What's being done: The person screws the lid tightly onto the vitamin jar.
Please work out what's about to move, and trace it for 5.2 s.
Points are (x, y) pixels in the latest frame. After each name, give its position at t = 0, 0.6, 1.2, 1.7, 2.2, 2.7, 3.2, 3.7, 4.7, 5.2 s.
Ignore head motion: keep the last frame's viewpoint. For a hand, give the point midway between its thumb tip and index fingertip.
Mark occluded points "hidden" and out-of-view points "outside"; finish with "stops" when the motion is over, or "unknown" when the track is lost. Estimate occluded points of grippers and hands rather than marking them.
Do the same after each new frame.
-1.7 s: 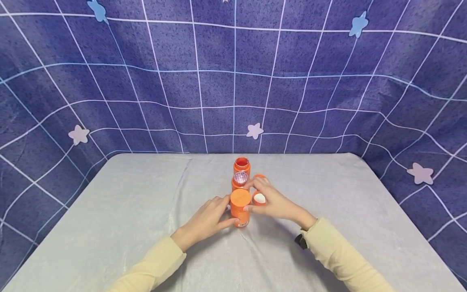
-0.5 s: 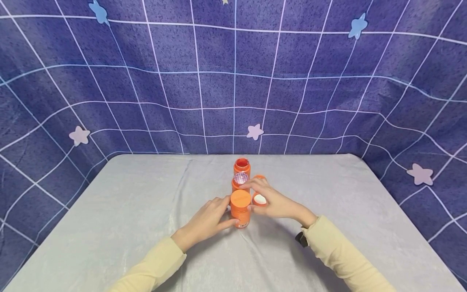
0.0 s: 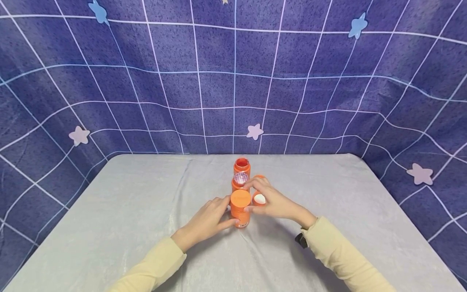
orange vitamin jar: (240, 215) (240, 215) (241, 215) (240, 215) (240, 215) (240, 216) (240, 215) (240, 216) (215, 203) (204, 193)
orange jar lid: (241, 199) (241, 198) (241, 199) (241, 199) (240, 199) (240, 199) (240, 199) (239, 199) (213, 188) (200, 179)
left hand: (232, 210) (232, 210) (232, 210) (232, 210) (232, 210) (232, 211) (232, 211) (232, 211) (206, 202) (194, 194)
right hand: (239, 201) (239, 201) (240, 199) (240, 200) (239, 200) (238, 201) (239, 201) (238, 201) (253, 189) (256, 191)

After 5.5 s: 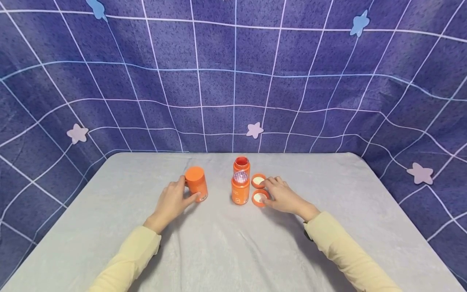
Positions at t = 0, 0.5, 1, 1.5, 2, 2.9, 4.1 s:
orange jar lid: (260, 199) (260, 199) (260, 198) (260, 198) (262, 191) (262, 186) (261, 183)
left hand: (189, 189) (186, 187) (184, 178) (192, 175) (209, 182) (226, 187) (234, 188)
right hand: (256, 193) (254, 196) (253, 197) (254, 197) (257, 191) (258, 187) (256, 184)

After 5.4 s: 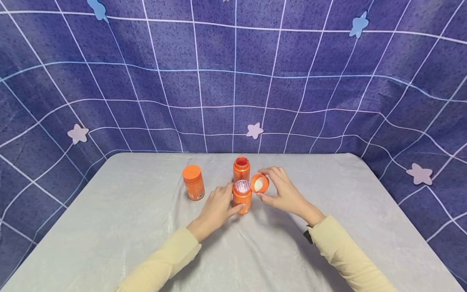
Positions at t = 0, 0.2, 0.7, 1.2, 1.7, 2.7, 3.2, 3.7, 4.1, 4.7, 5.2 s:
orange vitamin jar with foil seal: (242, 199) (243, 200) (244, 203) (245, 204) stops
orange jar lid: (259, 183) (259, 184) (259, 185) (258, 185) (253, 185) (246, 190) stops
right hand: (254, 184) (254, 185) (253, 186) (253, 186) (251, 187) (241, 193) stops

